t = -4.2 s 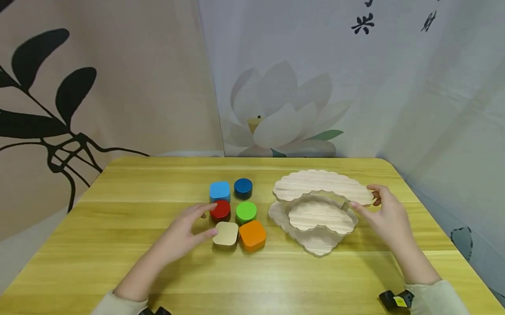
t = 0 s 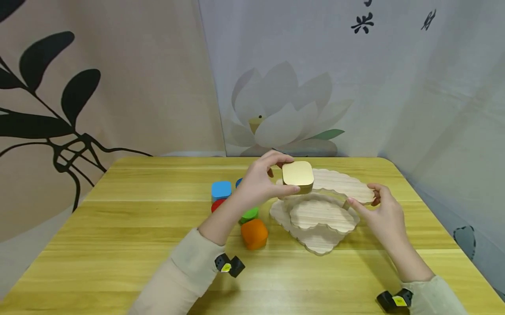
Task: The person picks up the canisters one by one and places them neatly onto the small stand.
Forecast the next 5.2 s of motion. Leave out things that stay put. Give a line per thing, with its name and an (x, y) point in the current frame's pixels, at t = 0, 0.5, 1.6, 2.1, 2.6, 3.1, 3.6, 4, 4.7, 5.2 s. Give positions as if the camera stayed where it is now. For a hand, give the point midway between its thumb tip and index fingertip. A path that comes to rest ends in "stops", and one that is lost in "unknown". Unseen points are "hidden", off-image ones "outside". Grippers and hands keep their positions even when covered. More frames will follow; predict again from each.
gold square canister: (297, 177) (326, 170) (366, 174) (363, 179) stops
left hand: (293, 175) (321, 168) (361, 170) (359, 175) (359, 178) (358, 174) (350, 169) (336, 169) (297, 172) (262, 174)

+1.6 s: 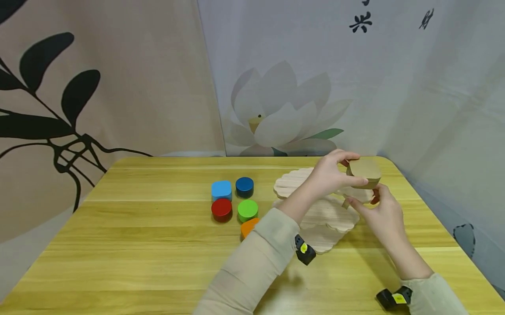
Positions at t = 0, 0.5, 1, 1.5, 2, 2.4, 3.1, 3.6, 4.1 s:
left hand: (360, 169) (358, 174) (358, 177) (356, 172) (349, 168) (335, 168) (296, 171) (261, 173) (235, 180)

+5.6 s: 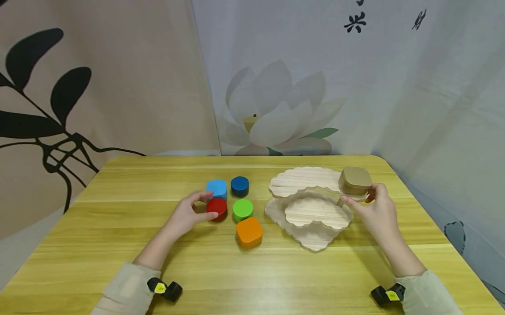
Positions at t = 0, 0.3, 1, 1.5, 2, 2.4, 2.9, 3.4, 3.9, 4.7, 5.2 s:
red round canister: (217, 209) (217, 209) (217, 208) (222, 204) (237, 198) (248, 188) (270, 173) (294, 163) (313, 159) (324, 165) (325, 170)
left hand: (212, 203) (212, 206) (212, 206) (216, 201) (231, 196) (244, 185) (265, 170) (289, 160) (308, 156) (320, 161) (321, 166)

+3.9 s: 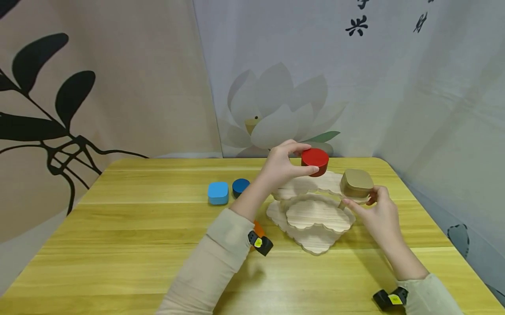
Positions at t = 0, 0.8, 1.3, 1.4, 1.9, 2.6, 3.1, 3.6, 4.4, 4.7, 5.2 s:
red round canister: (315, 162) (326, 168) (327, 172) stops
left hand: (310, 158) (322, 164) (322, 168) (322, 169) (322, 169) (301, 163) (266, 166) (236, 174) (211, 180) (208, 185) (210, 188)

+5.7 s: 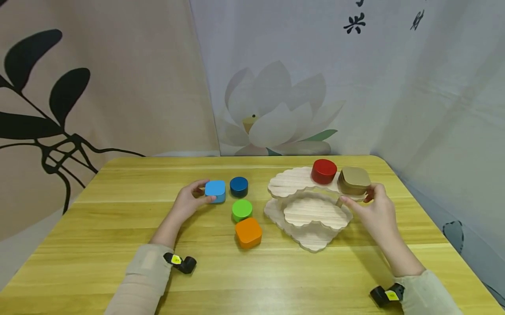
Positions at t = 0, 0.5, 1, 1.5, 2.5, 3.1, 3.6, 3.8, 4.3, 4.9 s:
light blue square canister: (215, 192) (215, 188) (222, 183) (232, 175) (276, 165) (296, 164) (302, 166) (302, 167) (301, 171) (300, 172)
left hand: (208, 187) (209, 184) (215, 179) (225, 172) (269, 164) (287, 161) (293, 162) (293, 164) (293, 167) (291, 167)

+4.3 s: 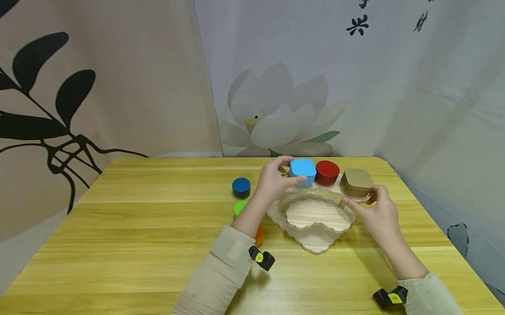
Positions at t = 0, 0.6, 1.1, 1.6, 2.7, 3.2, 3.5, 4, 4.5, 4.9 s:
dark blue round canister: (241, 188) (241, 188) (241, 188) (241, 188) (241, 188) (240, 187) (240, 188) (238, 184) (241, 178) (246, 172)
left hand: (295, 168) (294, 169) (272, 163) (247, 166) (234, 181) (236, 184) (236, 184) (234, 180) (237, 175) (241, 170)

